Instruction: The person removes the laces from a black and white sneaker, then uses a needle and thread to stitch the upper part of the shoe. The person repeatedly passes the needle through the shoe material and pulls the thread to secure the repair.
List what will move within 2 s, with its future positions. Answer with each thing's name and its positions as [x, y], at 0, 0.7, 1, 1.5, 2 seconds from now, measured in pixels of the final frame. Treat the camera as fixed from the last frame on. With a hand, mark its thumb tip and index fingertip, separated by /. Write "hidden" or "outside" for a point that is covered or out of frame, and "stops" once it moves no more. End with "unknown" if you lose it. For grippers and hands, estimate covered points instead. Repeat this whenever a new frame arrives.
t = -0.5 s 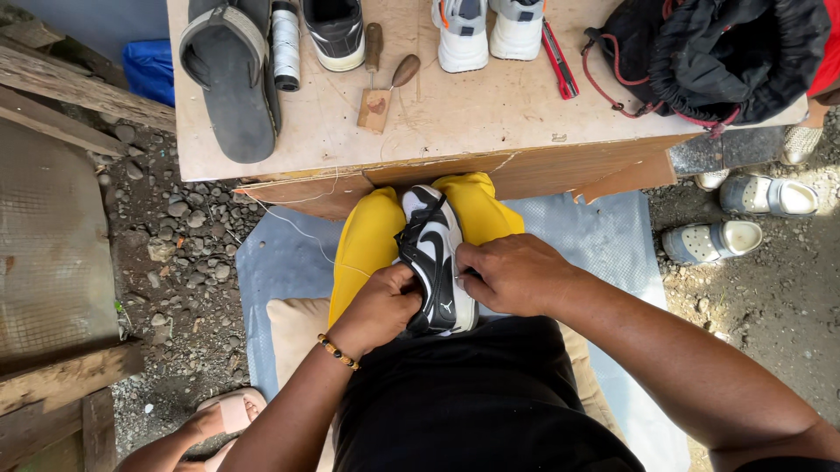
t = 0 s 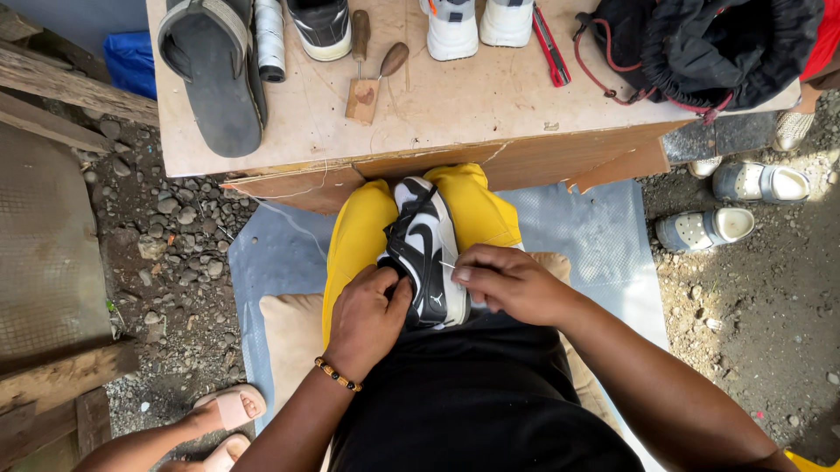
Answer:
stitching awl needle: [455, 267] [464, 257] [470, 260] [475, 270] [482, 271]
white stitching thread: [318, 244] [278, 250] [389, 270] [318, 244] [317, 244]
left hand: [405, 279]/[401, 289] [341, 270]/[331, 255] [391, 274]/[391, 262] [436, 276]/[453, 244] [410, 274]/[436, 245]
right hand: [460, 274]/[458, 281] [475, 265]/[463, 251] [468, 266]/[456, 255] [476, 278]/[466, 266] [481, 278]/[471, 265]

